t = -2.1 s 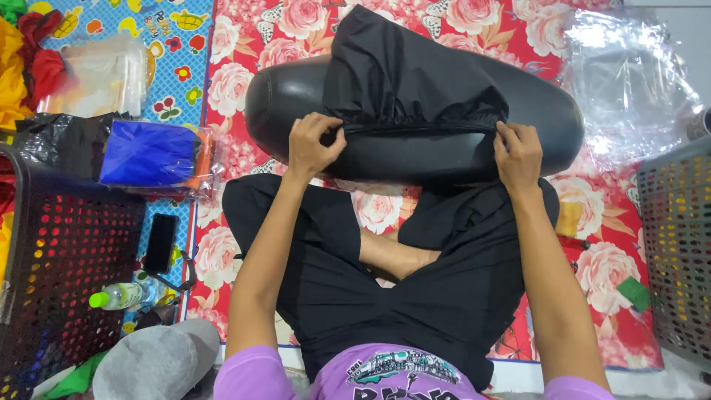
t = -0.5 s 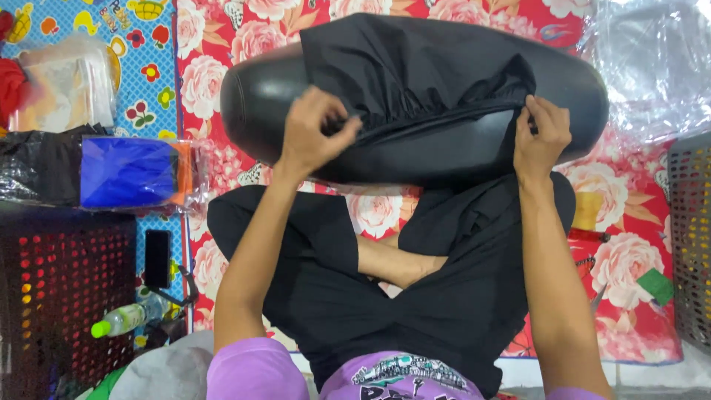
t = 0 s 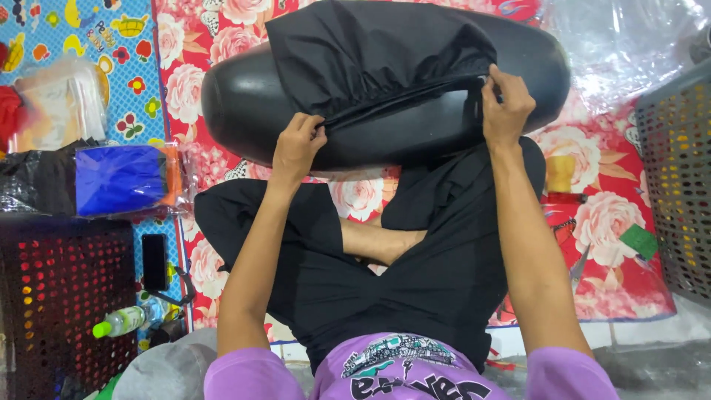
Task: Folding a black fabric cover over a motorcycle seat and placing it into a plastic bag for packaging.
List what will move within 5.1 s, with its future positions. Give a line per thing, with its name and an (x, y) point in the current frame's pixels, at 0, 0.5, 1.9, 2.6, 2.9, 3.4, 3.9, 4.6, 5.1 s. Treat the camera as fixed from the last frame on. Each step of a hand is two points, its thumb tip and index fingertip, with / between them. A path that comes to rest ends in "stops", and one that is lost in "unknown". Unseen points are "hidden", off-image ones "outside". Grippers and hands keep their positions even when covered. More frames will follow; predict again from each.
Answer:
black fabric seat cover: (378, 58) (375, 64) (365, 66) stops
left hand: (322, 133)/(321, 120) (317, 132)/(316, 126) (309, 131)/(307, 123) (306, 132)/(305, 128) (307, 134)/(305, 128) (307, 134)/(305, 128) (306, 135)/(307, 126) (310, 137)/(308, 126) (305, 133)/(302, 124)
right hand: (490, 81)/(492, 68) (487, 78)/(490, 72) (441, 76)/(448, 91) (460, 73)/(476, 92) (478, 95)/(505, 95) (476, 104)/(478, 94) (481, 96)/(480, 90) (470, 104)/(477, 79) (480, 99)/(497, 84)

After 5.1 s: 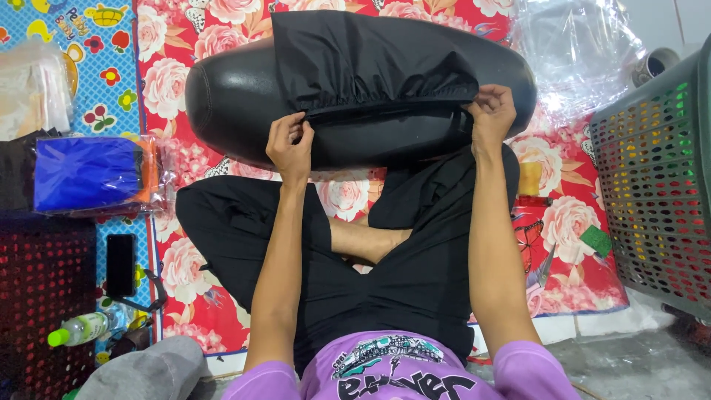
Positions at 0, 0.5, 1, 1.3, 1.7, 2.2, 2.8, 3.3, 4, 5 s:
black fabric seat cover: (369, 63) (368, 66) (366, 68) (367, 68) (370, 68) (369, 63) (370, 65) (380, 97) (388, 112) (405, 120)
left hand: (305, 123)/(304, 114) (304, 123)/(301, 114) (303, 126)/(298, 117) (303, 125)/(299, 117) (304, 125)/(301, 117) (306, 122)/(307, 117) (308, 126)/(307, 119) (291, 117)/(292, 109) (366, 19)/(345, 29) (361, 154)/(377, 146)
right hand: (467, 101)/(483, 89) (466, 96)/(482, 90) (464, 119)/(466, 98) (460, 118)/(457, 114) (452, 112)/(457, 103) (462, 91)/(473, 88) (465, 99)/(471, 100) (452, 179)/(469, 162) (429, 220)/(436, 212) (414, 228)/(415, 214)

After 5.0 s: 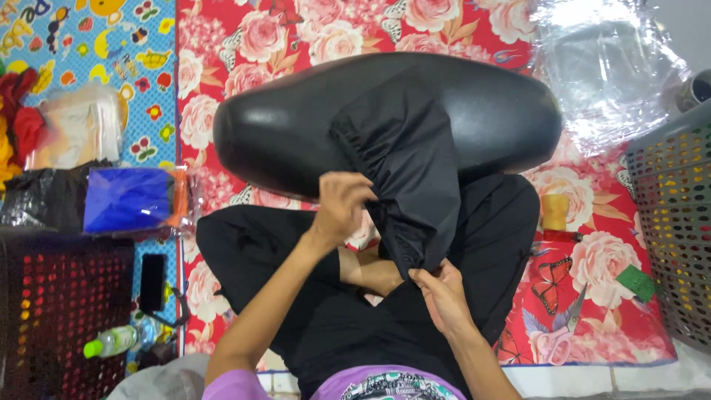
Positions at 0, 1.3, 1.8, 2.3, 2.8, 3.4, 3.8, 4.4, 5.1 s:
black fabric seat cover: (405, 167) (383, 162) (387, 149) (390, 151) (391, 147) (389, 153) (386, 155) (385, 153) (379, 144)
left hand: (358, 201)/(372, 195) (372, 196)/(364, 209) (373, 179)/(371, 195) (375, 184)/(362, 190) (392, 203)/(387, 176) (392, 205)/(387, 177) (394, 219)/(389, 184) (363, 192)/(364, 168) (349, 139)/(342, 170)
right hand: (414, 275)/(416, 260) (388, 174)/(394, 185) (392, 157)/(404, 166) (393, 161)/(401, 161) (391, 164)/(401, 161) (401, 226)/(391, 193) (402, 216)/(392, 193) (408, 189)/(411, 180) (414, 107)/(412, 119)

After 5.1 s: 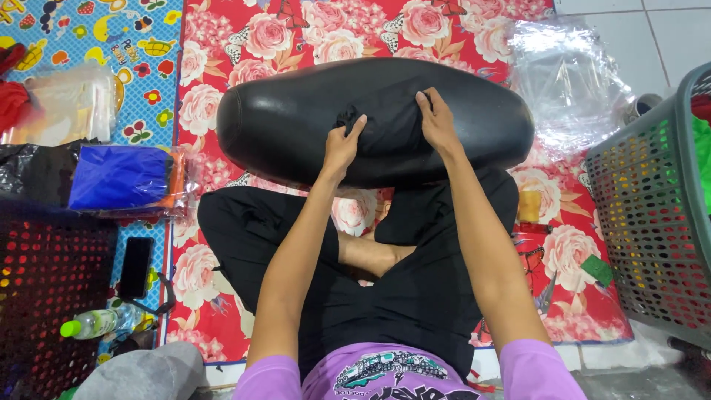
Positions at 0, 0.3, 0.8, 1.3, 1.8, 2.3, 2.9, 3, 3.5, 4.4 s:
left hand: (361, 115)/(354, 144) (353, 111)/(348, 139) (383, 130)/(357, 123) (373, 128)/(353, 120) (372, 112)/(345, 117) (366, 110)/(347, 121) (365, 111)/(342, 120) (362, 112)/(336, 121) (372, 115)/(351, 118) (349, 163)/(356, 159)
right hand: (421, 90)/(417, 103) (414, 85)/(415, 96) (421, 82)/(421, 98) (418, 98)/(423, 97) (417, 90)/(420, 90) (415, 85)/(418, 93) (381, 107)/(384, 88) (380, 115)/(383, 91) (401, 87)/(422, 84) (415, 173)/(409, 170)

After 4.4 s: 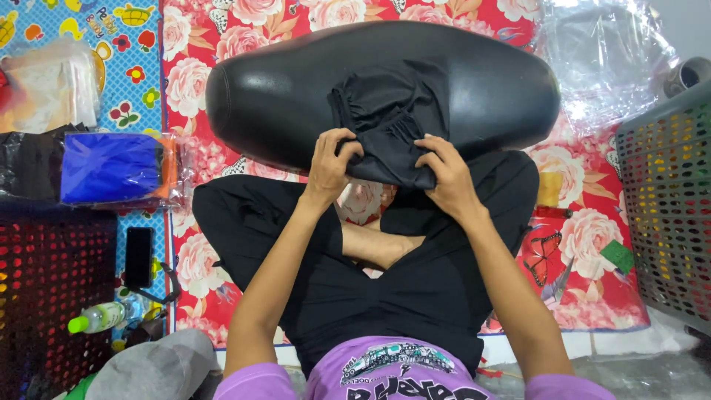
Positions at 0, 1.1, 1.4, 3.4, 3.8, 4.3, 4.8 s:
black fabric seat cover: (389, 122) (372, 104) (365, 102) (470, 68) (441, 78) (430, 89) (414, 83)
left hand: (353, 154)/(361, 151) (324, 142)/(324, 124) (312, 137)/(323, 121) (184, 116)/(174, 111) (161, 105)/(162, 80) (132, 99)/(141, 80) (12, 1)/outside
right hand: (424, 166)/(418, 164) (381, 118)/(399, 94) (347, 185)/(335, 164) unknown

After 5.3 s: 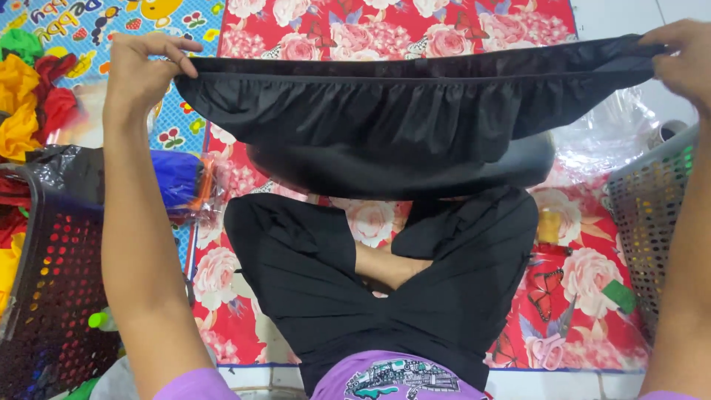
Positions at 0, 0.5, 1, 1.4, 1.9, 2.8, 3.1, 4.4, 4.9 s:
black fabric seat cover: (417, 109) (419, 65) (417, 65) (410, 109) (417, 108) (401, 114) (401, 114) (415, 108) (420, 113)
left hand: (186, 73)/(196, 65) (219, 26)/(218, 13) (244, 100)/(245, 90) (259, 148)/(262, 142) (267, 159)/(261, 153) (264, 159)/(259, 152) (269, 163)/(261, 151) (290, 88)/(281, 102) (300, 78)/(285, 95)
right hand: (661, 63)/(644, 45) (626, 48)/outside (591, 109)/(614, 82) (552, 166)/(549, 162) (538, 169)/(549, 154) (426, 141)/(426, 140) (424, 141)/(420, 139) (424, 148)/(424, 141) (426, 152)/(424, 142)

